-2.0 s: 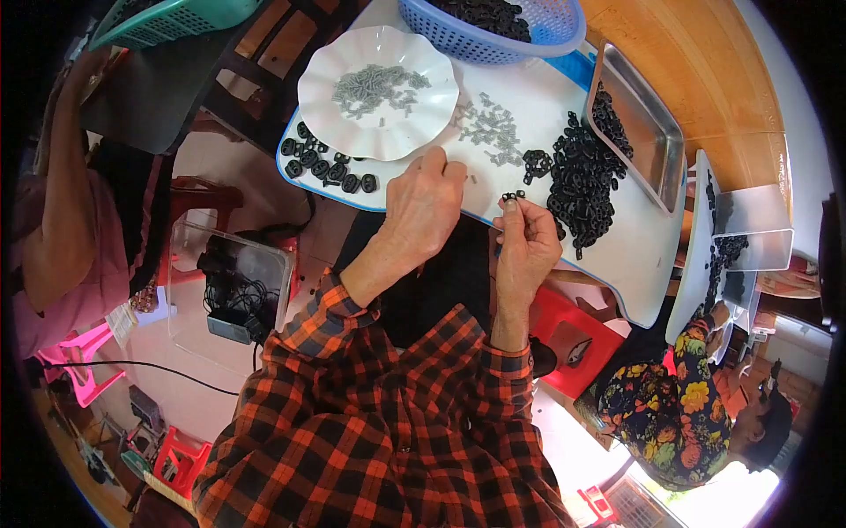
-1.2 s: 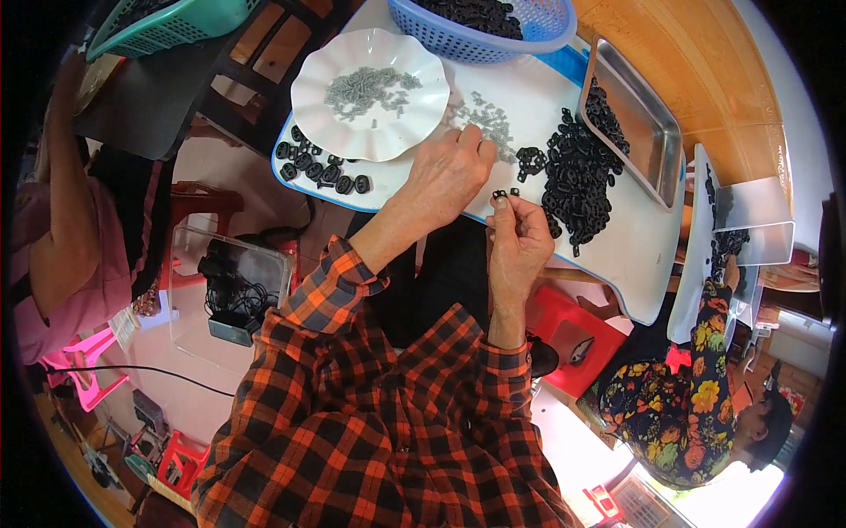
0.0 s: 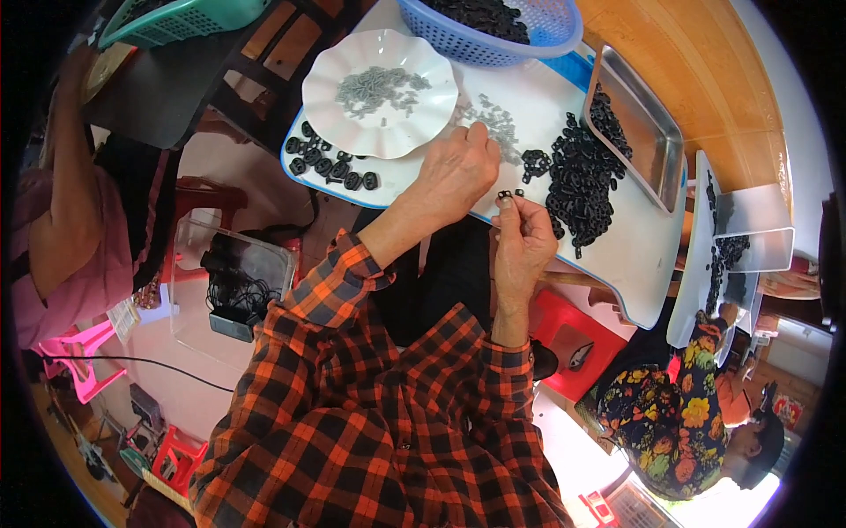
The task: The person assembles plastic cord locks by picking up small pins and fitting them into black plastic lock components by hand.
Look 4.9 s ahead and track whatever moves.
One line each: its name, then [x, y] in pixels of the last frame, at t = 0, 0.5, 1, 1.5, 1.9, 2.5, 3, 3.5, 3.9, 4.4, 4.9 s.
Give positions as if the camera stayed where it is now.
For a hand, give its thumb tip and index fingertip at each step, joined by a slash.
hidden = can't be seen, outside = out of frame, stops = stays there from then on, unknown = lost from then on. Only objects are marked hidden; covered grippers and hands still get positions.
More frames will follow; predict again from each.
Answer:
small black cord lock insert: [504, 194] [502, 194] [501, 194] [517, 197] [516, 208] [503, 194] [447, 140] stops
left hand: [475, 164]/[477, 156] [467, 161]/[469, 152] [478, 159]/[477, 155] [489, 200]/[484, 196] [502, 230]/[506, 233] [489, 226]/[496, 219] [485, 215]/[494, 214] [472, 220]/[479, 223] [474, 222]/[485, 225] [462, 214]/[473, 224] [468, 220]/[476, 228]
right hand: [507, 203]/[508, 203] [506, 203]/[507, 202] [504, 202]/[505, 203] [520, 206]/[521, 203] [519, 219]/[518, 213] [513, 205]/[508, 199] [503, 179]/[503, 178] [484, 197]/[484, 190] [492, 216]/[489, 206] [514, 202]/[511, 185] [542, 206]/[553, 190]

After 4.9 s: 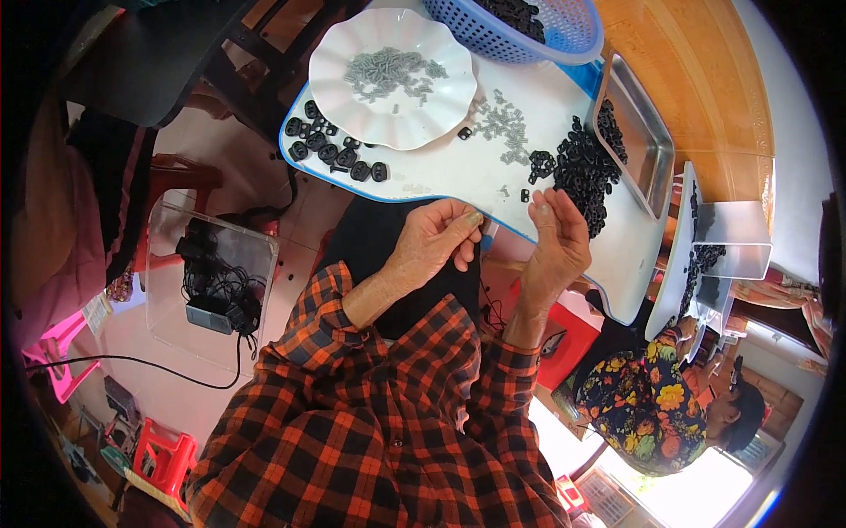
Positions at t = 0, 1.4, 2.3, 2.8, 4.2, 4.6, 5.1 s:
small black cord lock insert: [525, 195] [515, 220] [499, 239] [495, 239] [492, 237] [490, 237] [488, 243]
left hand: [473, 217]/[479, 225] [476, 218]/[482, 235] [481, 230]/[489, 238] [480, 229]/[487, 237] [480, 230]/[483, 237] [477, 227]/[481, 235] [480, 233]/[476, 238]
right hand: [546, 208]/[557, 193] [521, 227]/[520, 213] [503, 248]/[506, 237] [499, 245]/[501, 236] [495, 247]/[497, 238] [495, 246]/[497, 236] [490, 250]/[493, 245]

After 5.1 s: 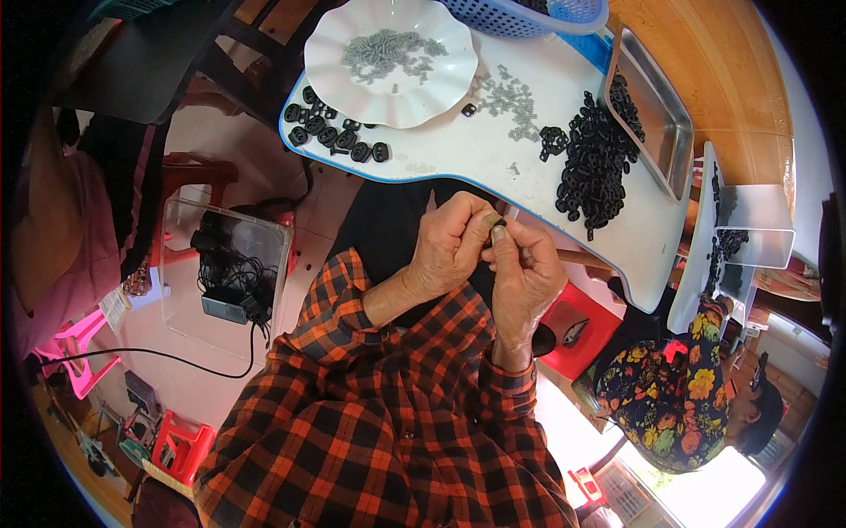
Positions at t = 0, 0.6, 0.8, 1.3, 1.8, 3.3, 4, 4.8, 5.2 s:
small black cord lock insert: [500, 223] [508, 224] [506, 226] [504, 225] [511, 231] [559, 248] [565, 243] [559, 239] [552, 236]
black cord lock housing: [562, 206] [562, 206] [562, 206] [562, 206] [562, 206] hidden [550, 235] [536, 236] [539, 234]
left hand: [490, 213]/[487, 218] [494, 213]/[496, 218] [494, 214]/[492, 218] [493, 210]/[492, 214] [502, 218]/[505, 221] [551, 215]/[553, 202] [541, 243]/[554, 226] [532, 247]/[547, 226] [532, 246]/[542, 225]
right hand: [502, 230]/[505, 225] [513, 232]/[514, 224] [510, 234]/[511, 226] [507, 233]/[508, 226] [519, 239]/[523, 233] [558, 253]/[562, 249] [565, 252]/[570, 243] [560, 248]/[563, 239] [554, 246]/[556, 237]

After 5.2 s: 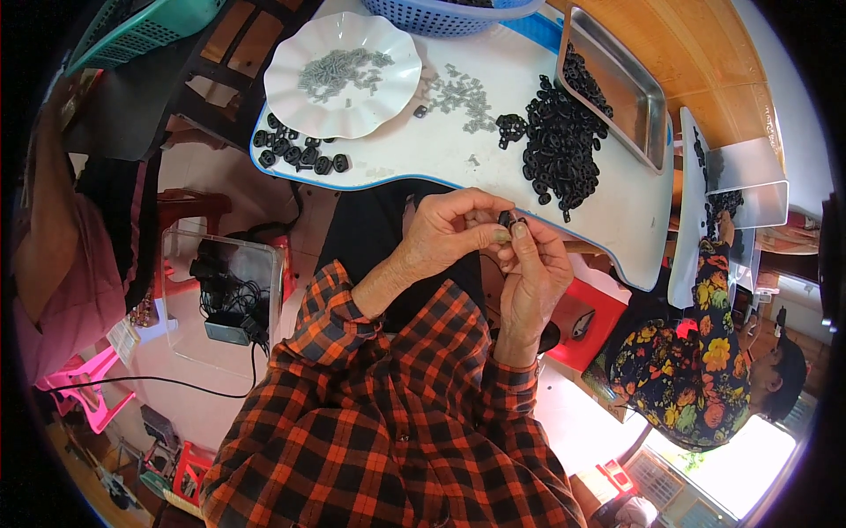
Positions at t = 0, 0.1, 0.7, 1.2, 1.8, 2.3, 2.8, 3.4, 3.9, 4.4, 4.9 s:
small black cord lock insert: [521, 220] [520, 221] [519, 221] [516, 213] [510, 230] [507, 228] [504, 229] [501, 231] [500, 232] [497, 232] [493, 236]
black cord lock housing: [506, 219] [504, 218] [503, 218] [501, 217] [492, 216] [492, 216] [492, 218] [492, 225] [492, 228] [491, 230] [488, 234]
left hand: [501, 233]/[509, 211] [502, 233]/[510, 210] [498, 223]/[501, 218] [498, 224]/[507, 210] [487, 226]/[498, 206] [489, 230]/[496, 206] [490, 231]/[497, 207] [489, 239]/[498, 214] [488, 242]/[498, 218] [487, 243]/[496, 222] [485, 245]/[492, 227]
right hand: [524, 229]/[525, 220] [524, 229]/[525, 220] [523, 227]/[522, 220] [521, 221]/[519, 215] [515, 236]/[519, 230] [510, 234]/[515, 229] [508, 235]/[511, 229] [507, 236]/[510, 229] [505, 237]/[508, 231] stops

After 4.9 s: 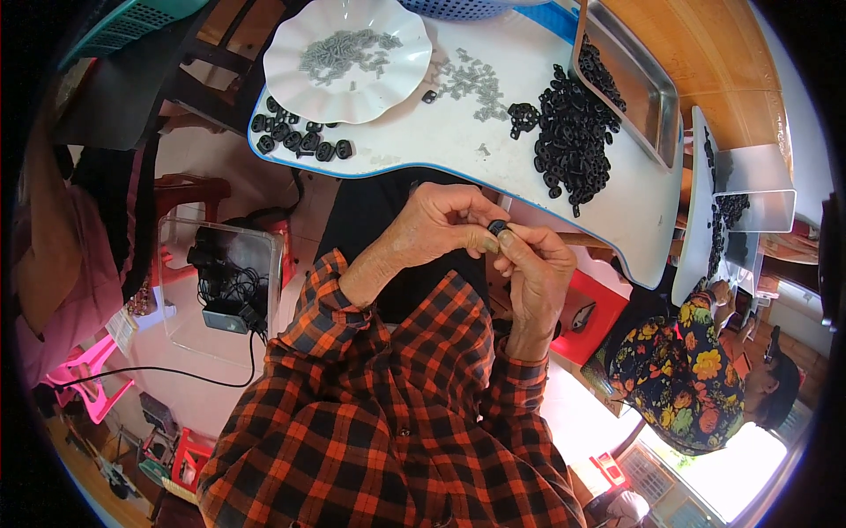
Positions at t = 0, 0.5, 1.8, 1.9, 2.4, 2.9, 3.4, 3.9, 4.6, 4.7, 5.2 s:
small black cord lock insert: [502, 230] [501, 237] [498, 240] [498, 241] [500, 245] [495, 252] [500, 259] [501, 255] [499, 249] [499, 247] [500, 237]
black cord lock housing: [497, 227] [497, 236] [494, 239] [494, 240] [496, 243] [491, 249] [497, 257] [497, 253] [496, 247] [497, 246] [497, 235]
left hand: [494, 239]/[501, 220] [492, 245]/[502, 228] [490, 255]/[501, 230] [490, 257]/[502, 231] [492, 262]/[505, 234] [489, 263]/[499, 241] [494, 272]/[502, 249] [495, 271]/[507, 245] [496, 267]/[507, 236] [494, 267]/[506, 235] [501, 251]/[518, 229]
right hand: [510, 234]/[512, 228] [504, 242]/[509, 234] [512, 240]/[504, 235] [512, 242]/[503, 237] [508, 253]/[508, 246] [502, 256]/[508, 246] [503, 267]/[517, 262] [508, 262]/[518, 255] [510, 258]/[518, 252] [509, 255]/[518, 249] [508, 245]/[517, 238]

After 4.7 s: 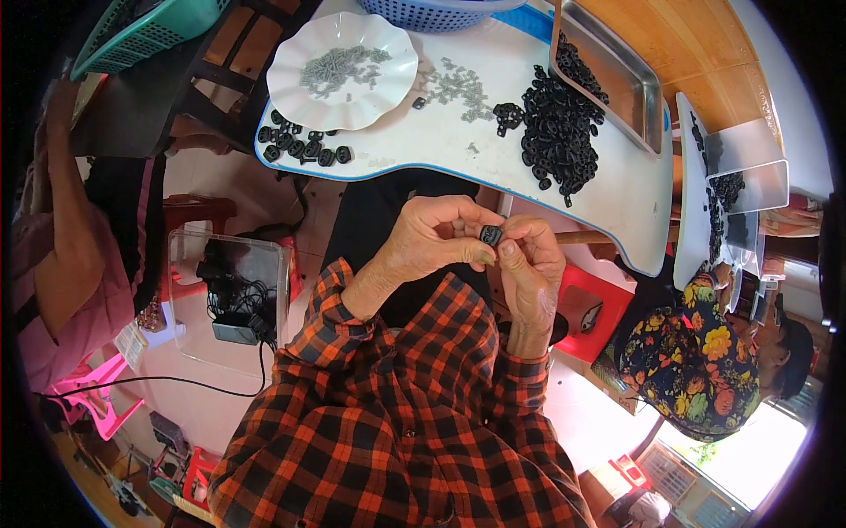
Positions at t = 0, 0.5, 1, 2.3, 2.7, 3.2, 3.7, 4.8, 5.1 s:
small black cord lock insert: [568, 201] [568, 201] [568, 201] [568, 201] [568, 201] [568, 201] [567, 198] [498, 214] [497, 215]
left hand: [490, 256]/[499, 225] [495, 241]/[509, 219] outside [486, 200]/[475, 201] [492, 210]/[485, 223] [499, 222]/[505, 221] [500, 228]/[503, 228] [481, 210]/[489, 215] [476, 208]/[488, 215]
right hand: [503, 243]/[511, 237] [502, 236]/[511, 229] [482, 234]/[487, 231] [499, 222]/[500, 210] [501, 222]/[501, 216] [522, 230]/[526, 224] [567, 204]/[573, 202] [503, 223]/[503, 213] [504, 223]/[500, 215]

